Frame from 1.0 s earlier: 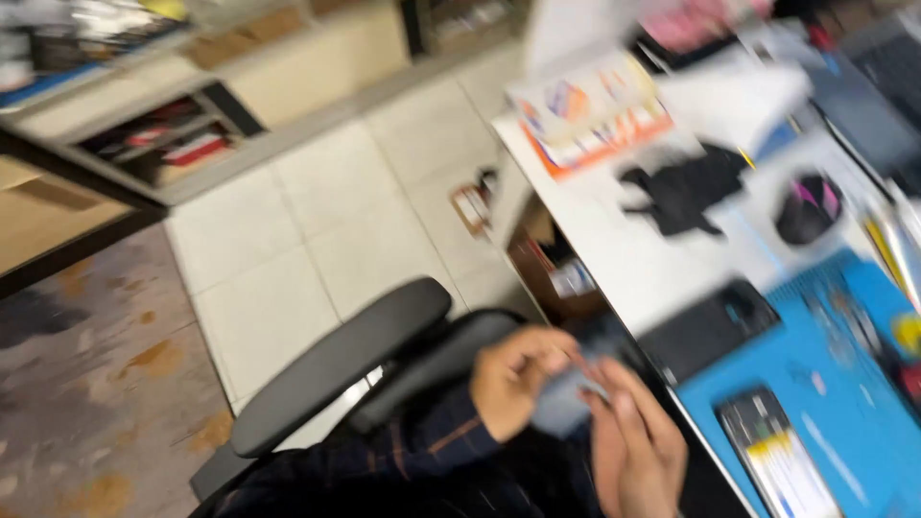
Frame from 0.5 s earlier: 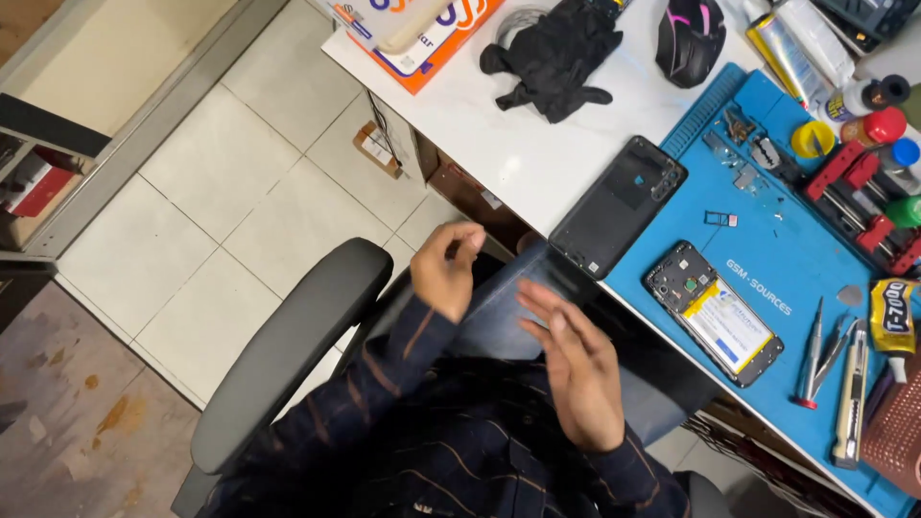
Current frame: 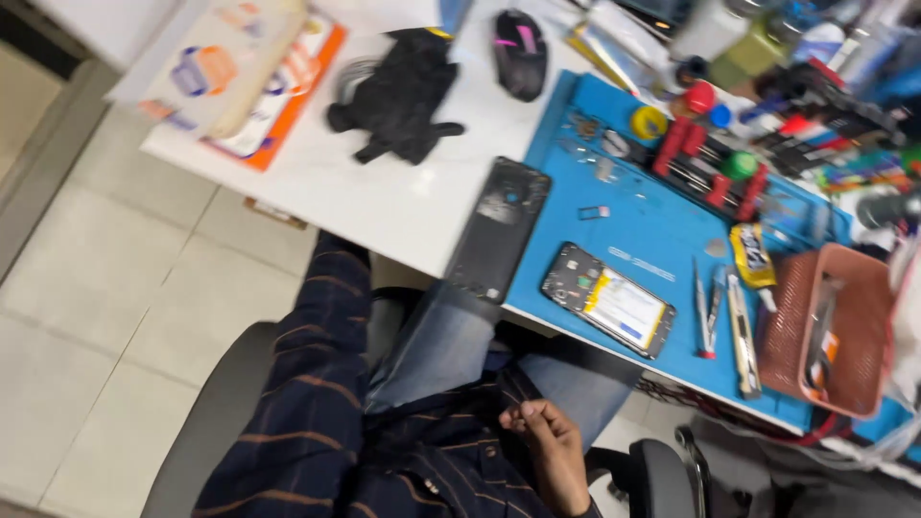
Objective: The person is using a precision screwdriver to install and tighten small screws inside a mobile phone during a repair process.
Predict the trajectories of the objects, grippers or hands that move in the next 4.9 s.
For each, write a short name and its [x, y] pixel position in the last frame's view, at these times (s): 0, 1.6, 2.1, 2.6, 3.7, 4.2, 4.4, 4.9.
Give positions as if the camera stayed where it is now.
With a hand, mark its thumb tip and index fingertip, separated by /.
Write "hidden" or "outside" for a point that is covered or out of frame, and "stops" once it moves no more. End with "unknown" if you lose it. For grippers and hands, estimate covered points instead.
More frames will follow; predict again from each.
black phone back cover: [498, 229] [512, 185] [554, 169] hidden [627, 321] [637, 338] [632, 341] [631, 346]
opened phone with exposed battery: [607, 299] hidden hidden [738, 294] [796, 343] [809, 344] [804, 347] [802, 378]
left hand: [435, 183]/[427, 173] [495, 226]/[485, 165] [540, 101]/[557, 106] outside [524, 265]/[653, 238] [541, 286]/[662, 266] [537, 288]/[657, 264] [552, 308]/[659, 283]

